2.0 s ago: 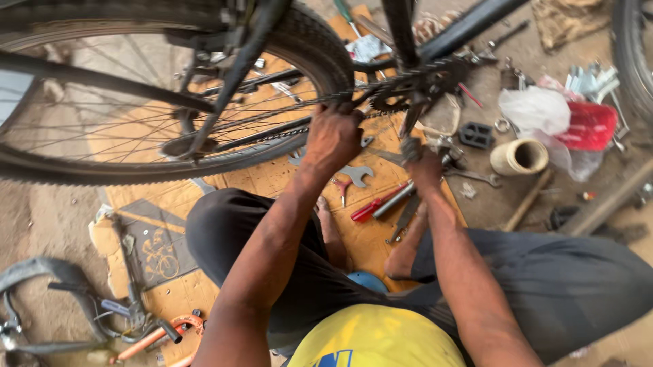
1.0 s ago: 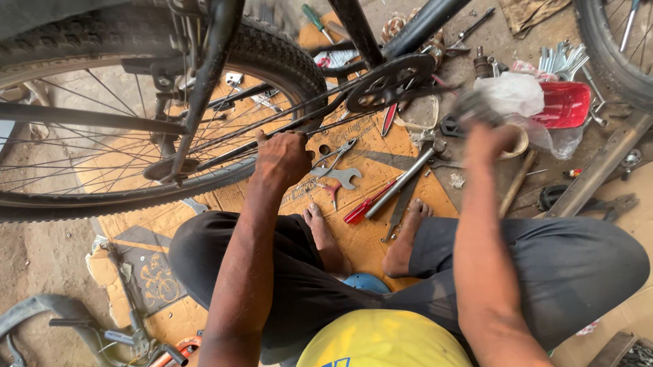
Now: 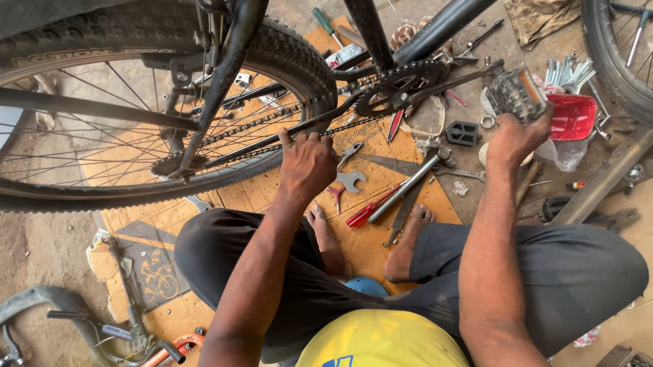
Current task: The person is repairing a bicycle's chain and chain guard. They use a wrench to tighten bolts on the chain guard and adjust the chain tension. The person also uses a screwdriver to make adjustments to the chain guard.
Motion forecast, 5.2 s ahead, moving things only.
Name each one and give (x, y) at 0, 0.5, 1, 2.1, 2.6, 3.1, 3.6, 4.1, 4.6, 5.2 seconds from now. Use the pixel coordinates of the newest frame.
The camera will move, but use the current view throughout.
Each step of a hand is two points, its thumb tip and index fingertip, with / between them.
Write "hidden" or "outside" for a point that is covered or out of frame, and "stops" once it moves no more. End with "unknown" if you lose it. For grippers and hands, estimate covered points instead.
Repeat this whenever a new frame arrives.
black bicycle: (286, 97) (284, 96) (284, 96) (277, 87) (290, 81) (274, 85) (274, 85) (274, 85) (285, 66) (266, 66)
left hand: (326, 146)/(322, 144) (323, 153)/(319, 152) (312, 144)/(307, 136) (333, 125)/(328, 102) (356, 113)/(349, 99) (409, 126)/(403, 120) (404, 131)/(396, 128) (404, 127)/(396, 117) (341, 124)/(335, 114) (316, 126)/(297, 105)
right hand: (508, 115)/(534, 88) (463, 122)/(471, 116) (383, 153)/(382, 151) (347, 183)/(351, 179) (339, 181)/(342, 178) (424, 166)/(432, 161) (427, 159)/(420, 132) (420, 162)/(418, 148) (370, 155)/(367, 152) (312, 117)/(314, 113)

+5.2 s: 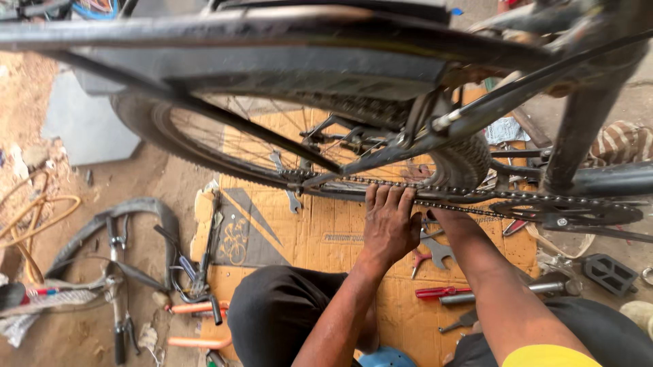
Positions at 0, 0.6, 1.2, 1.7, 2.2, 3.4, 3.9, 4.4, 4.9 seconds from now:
black bicycle: (403, 133) (418, 131) (428, 153) (407, 150) (414, 143) (430, 134) (443, 134) (456, 148) (453, 140)
silver offset ring wrench: hidden hidden hidden (387, 232) (278, 232) (270, 188) (281, 187) (296, 207) (308, 192)
left hand: (418, 216)/(412, 188) (418, 216)/(412, 186) (414, 252)/(410, 238) (375, 242)/(377, 235) (297, 228)/(300, 230) (291, 190)/(282, 189) (265, 193)/(257, 189) (262, 175)/(265, 177) (313, 200)/(299, 198)
right hand: (414, 174)/(418, 171) (411, 199)/(419, 196) (421, 275)/(420, 275) (416, 224)/(409, 208) (410, 195)/(400, 167) (433, 183)/(438, 179) (432, 194)/(436, 193) (423, 204)/(439, 202) (425, 188)/(433, 175)

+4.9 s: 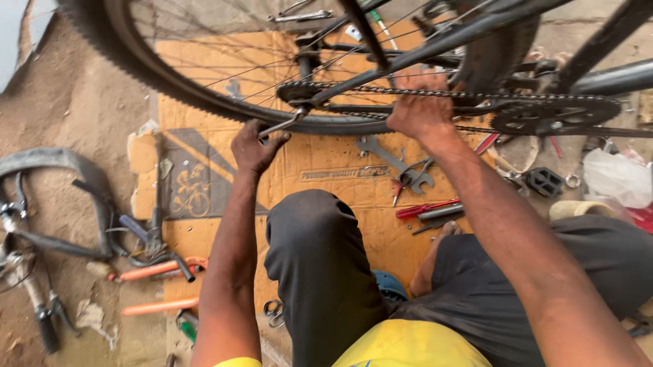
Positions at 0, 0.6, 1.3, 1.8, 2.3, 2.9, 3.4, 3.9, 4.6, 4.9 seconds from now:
black bicycle: (423, 61) (403, 61) (417, 65) (407, 55) (407, 67) (420, 63) (415, 60) (417, 44) (425, 55) (425, 55)
silver offset ring wrench: (278, 127) (333, 114) (282, 121) (273, 122) (272, 125) (275, 129) (240, 129) (333, 107) (342, 148) (338, 127)
left hand: (284, 136)/(267, 136) (341, 100)/(369, 124) (280, 128)/(280, 128) (266, 128)/(274, 121) (272, 125)/(275, 124) (272, 129)/(274, 124) (242, 129)/(243, 127) (336, 124)/(335, 112) (282, 96)/(272, 81) (329, 92)/(320, 73)
right hand: (401, 108)/(406, 96) (386, 117)/(400, 107) (423, 93)/(431, 107) (484, 162)/(487, 148) (652, 183)/(630, 161) (509, 172)/(518, 159) (557, 167)/(569, 161) outside (342, 155)/(352, 158) (343, 129)/(354, 130)

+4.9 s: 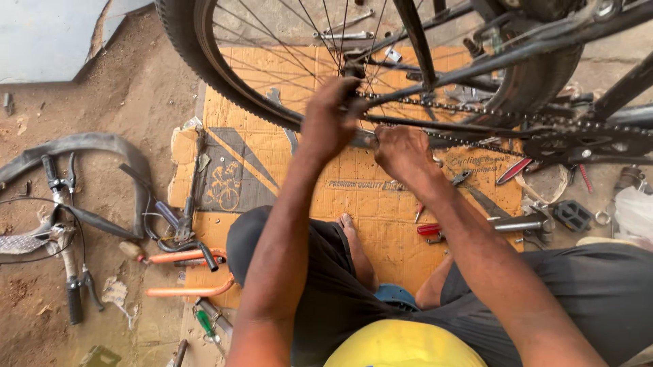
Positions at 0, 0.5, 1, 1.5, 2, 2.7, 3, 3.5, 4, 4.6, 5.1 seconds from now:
black bicycle: (459, 76) (455, 68) (451, 72) (453, 74) (455, 79) (450, 71) (446, 70) (452, 77) (434, 59) (441, 66) (441, 94)
silver offset ring wrench: (367, 137) (347, 106) (363, 135) (358, 130) (367, 104) (366, 149) (364, 152) (367, 134) (355, 134) (349, 129) (341, 130)
left hand: (364, 101)/(357, 83) (416, 98)/(408, 76) (458, 133)/(459, 108) (475, 115)/(453, 125) (482, 111)/(478, 112) (472, 120)/(460, 117) (448, 118)/(450, 120) (463, 117)/(466, 119) (445, 95)/(448, 102) (448, 107)/(450, 113) (444, 127)/(448, 128)
right hand: (372, 139)/(382, 141) (365, 147)/(372, 142) (376, 155)/(383, 149) (373, 153)/(381, 146) (359, 145)/(366, 138) (365, 152)/(372, 141) (380, 153)/(385, 143) (372, 160)/(376, 149) (367, 155)/(372, 143) (367, 149)/(373, 136) (370, 167)/(375, 154)

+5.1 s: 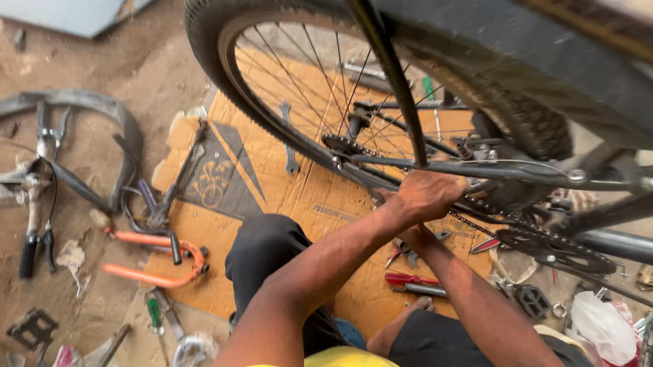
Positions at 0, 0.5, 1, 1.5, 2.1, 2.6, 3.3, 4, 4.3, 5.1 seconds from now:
black bicycle: (449, 158) (472, 137) (507, 154) (498, 150) (507, 153) (492, 150) (518, 165) (459, 135) (513, 162) (563, 153)
silver offset ring wrench: (362, 181) (396, 214) (448, 231) stops
left hand: (447, 190)/(451, 191) (469, 183)/(476, 167) (561, 205)/(567, 183) (579, 225)/(590, 198) (565, 156)/(539, 140) (601, 139)/(558, 111) (613, 145)/(566, 119) unknown
right hand: (369, 209)/(376, 197) (393, 222)/(401, 212) outside (514, 267)/(547, 275) (617, 317)/outside (593, 309)/(625, 320) (541, 257)/(518, 251) (466, 259)/(480, 262) (409, 251)/(413, 241) (437, 249)/(451, 241)

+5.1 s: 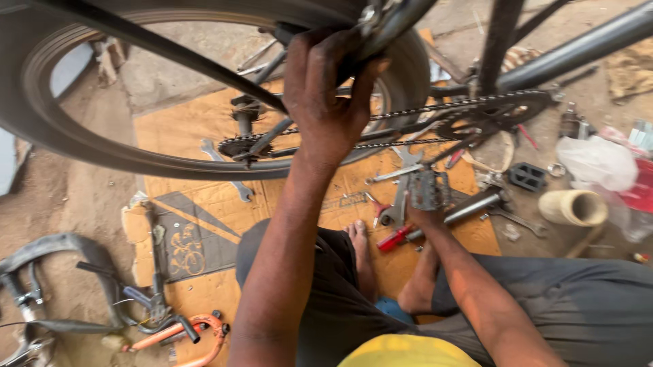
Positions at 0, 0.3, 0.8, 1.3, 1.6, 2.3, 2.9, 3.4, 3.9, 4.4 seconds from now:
black bicycle: (367, 76) (384, 84) (373, 111) (402, 108) (396, 97) (397, 101) (384, 102) (387, 101) (382, 104) (368, 96)
left hand: (380, 57)/(352, 35) (374, 62)/(348, 43) (352, 66)/(330, 54) (453, 114)/(448, 112) (480, 118)/(474, 113) (482, 111)/(472, 107) (478, 118)/(470, 114) (476, 118)/(468, 113) stops
right hand: (408, 193)/(417, 178) (473, 165)/(472, 168) (467, 143)/(461, 142) (443, 142)/(430, 146) (437, 143)/(427, 142) (446, 150)/(442, 141) (446, 147)/(444, 135) (465, 139)/(457, 139) (526, 101)/(528, 100) (536, 111)/(542, 97)

